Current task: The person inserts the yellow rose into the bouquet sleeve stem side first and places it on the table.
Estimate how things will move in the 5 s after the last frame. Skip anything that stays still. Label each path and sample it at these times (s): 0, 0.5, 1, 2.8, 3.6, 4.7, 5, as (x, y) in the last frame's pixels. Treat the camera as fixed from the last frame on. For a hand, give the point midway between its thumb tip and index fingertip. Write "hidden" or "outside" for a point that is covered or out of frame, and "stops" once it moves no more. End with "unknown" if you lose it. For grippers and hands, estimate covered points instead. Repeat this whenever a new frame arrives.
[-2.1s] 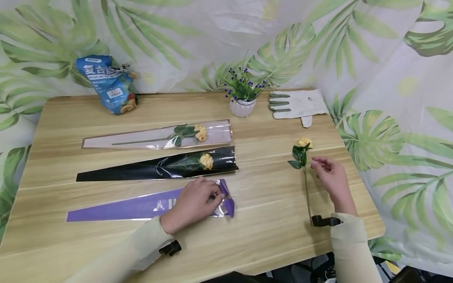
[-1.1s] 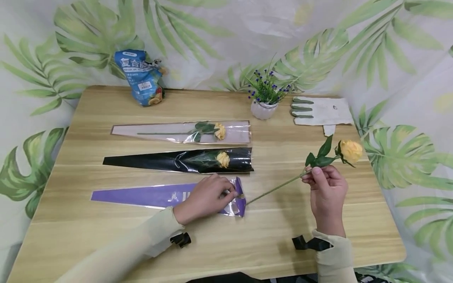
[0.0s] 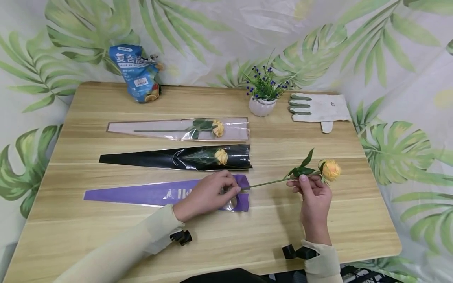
yellow rose with green stem: (304, 172) (304, 174) (293, 174) hidden (256, 195) (249, 196) (250, 192)
purple bouquet sleeve: (166, 193) (167, 193) (169, 192) (172, 189) (176, 186) (180, 171) (186, 163)
left hand: (230, 192) (231, 192) (232, 189) (234, 182) (236, 187) stops
right hand: (291, 175) (290, 176) (282, 178) unknown

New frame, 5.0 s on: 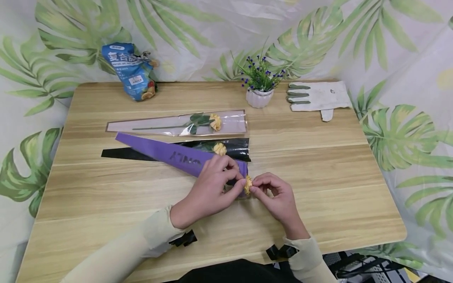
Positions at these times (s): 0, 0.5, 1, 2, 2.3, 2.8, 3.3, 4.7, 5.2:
purple bouquet sleeve: (181, 158) (170, 182) (166, 188) (171, 190) (174, 189) (171, 199) (172, 190) (172, 193) (169, 192)
right hand: (244, 187) (240, 187) (236, 190) (237, 189) (239, 185) (244, 182) (243, 182) (237, 189) (234, 191)

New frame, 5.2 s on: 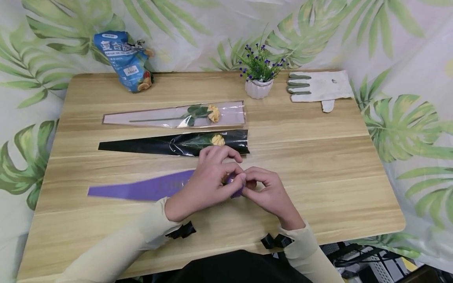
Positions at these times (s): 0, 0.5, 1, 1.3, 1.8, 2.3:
yellow rose with green stem: hidden (241, 180) (243, 177) (239, 175) (231, 173) (224, 171)
purple bouquet sleeve: (166, 186) (161, 185) (166, 180) (163, 188) (166, 189) (189, 203)
left hand: (235, 178) (227, 169) (230, 173) stops
right hand: (232, 185) (240, 180) (240, 176) (235, 174) (229, 183) (227, 190)

